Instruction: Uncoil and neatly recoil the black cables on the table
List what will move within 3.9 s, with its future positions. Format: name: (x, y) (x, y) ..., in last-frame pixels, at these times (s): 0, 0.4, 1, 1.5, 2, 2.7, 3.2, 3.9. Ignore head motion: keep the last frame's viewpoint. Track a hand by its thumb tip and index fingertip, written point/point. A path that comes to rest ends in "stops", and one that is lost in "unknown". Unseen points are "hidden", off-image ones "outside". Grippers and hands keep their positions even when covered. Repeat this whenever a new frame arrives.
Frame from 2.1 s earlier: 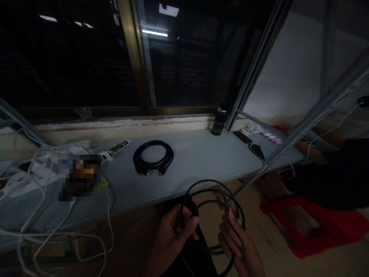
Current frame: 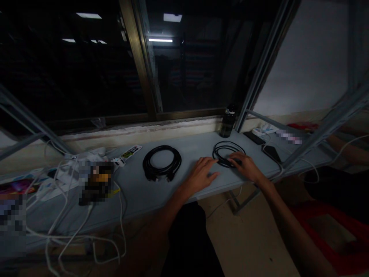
black cable: (162, 162) (162, 162) (162, 162) (162, 162) (162, 162) (162, 161) (162, 161) (157, 149)
left hand: (217, 174)/(218, 164) (228, 165)/(225, 158) (158, 177)/(158, 177) (154, 180)/(153, 182) (155, 181)/(154, 183) (177, 172)/(172, 172) (169, 168)/(168, 170) (153, 130)/(155, 133)
right hand: (230, 160)/(229, 160) (231, 162)/(230, 161) (213, 166)/(213, 168) (213, 165)/(214, 168) (213, 165)/(215, 167) (214, 165)/(215, 168) (214, 165)/(215, 168) (200, 153)/(201, 148)

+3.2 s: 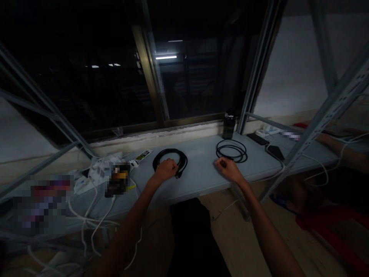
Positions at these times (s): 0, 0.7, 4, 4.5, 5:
black cable: (170, 162) (165, 150) (231, 155) (226, 166) (201, 193)
left hand: (176, 167)/(175, 169) (161, 134)/(163, 136) (210, 180)/(206, 175) (210, 181)/(210, 191) (179, 172)/(184, 179)
right hand: (215, 163)/(217, 166) (201, 151)/(202, 147) unknown

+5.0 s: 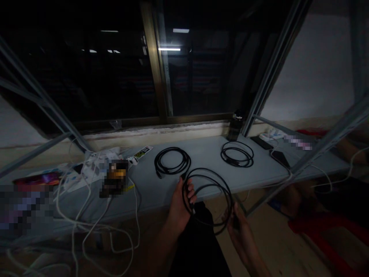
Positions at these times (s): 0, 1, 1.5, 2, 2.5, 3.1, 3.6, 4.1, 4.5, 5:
black cable: (208, 199) (203, 211) (211, 210) (210, 223) (221, 232) (266, 167) (237, 154) stops
left hand: (185, 174)/(189, 182) (197, 228)/(201, 220) (204, 235)/(207, 225) (196, 207)/(193, 200) (206, 206)/(210, 217) (193, 193)/(196, 192) (162, 175)/(163, 176) (164, 175)/(165, 180) stops
right hand: (233, 205)/(231, 210) (225, 205)/(223, 219) (233, 216)/(223, 239) (228, 217)/(227, 235) (239, 228)/(234, 244) (314, 166)/(293, 179) (223, 154)/(227, 154) (207, 168)/(211, 172) stops

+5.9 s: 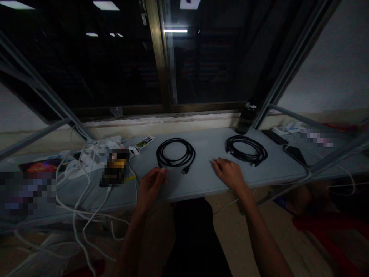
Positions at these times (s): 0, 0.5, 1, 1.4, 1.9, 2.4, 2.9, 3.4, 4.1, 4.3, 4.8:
left hand: (164, 171)/(167, 174) (165, 170)/(167, 175) (165, 170)/(167, 174) (164, 170)/(167, 175) (165, 170)/(167, 175) (164, 170)/(167, 174) (163, 170)/(167, 174) (163, 171)/(167, 174) (161, 168)/(166, 173) (159, 167)/(164, 168) (164, 76)/(179, 93)
right hand: (213, 163)/(218, 168) (213, 163)/(218, 168) (213, 163)/(218, 168) (213, 162)/(218, 168) (213, 162)/(218, 168) (212, 163)/(217, 167) (181, 177)/(182, 172) (202, 164)/(200, 160) (173, 140)/(172, 143) (176, 129)/(176, 130) (164, 136)/(163, 124)

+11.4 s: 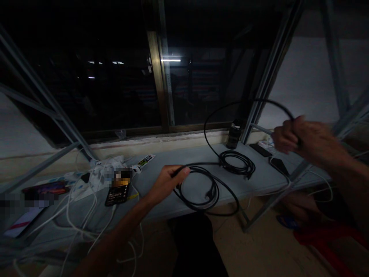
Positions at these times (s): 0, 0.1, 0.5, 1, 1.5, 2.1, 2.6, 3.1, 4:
black cable: (222, 162) (216, 176) (206, 187) (214, 202) (217, 208) (254, 235) (259, 244) (231, 233) (236, 245)
left hand: (189, 168)/(178, 183) (183, 151)/(176, 170) (182, 175)/(184, 176) (193, 209)/(196, 211) (210, 223)/(209, 219) (222, 217)/(210, 180) (240, 234)/(240, 211) (216, 205)/(220, 218) (222, 222)/(224, 218)
right hand: (251, 169)/(242, 182) (251, 168)/(241, 181) (233, 210)/(227, 217) (228, 213)/(221, 215) (234, 218)/(225, 238) (313, 263)/outside (298, 240)/(295, 257) (248, 221)/(243, 226) (261, 226)/(247, 249)

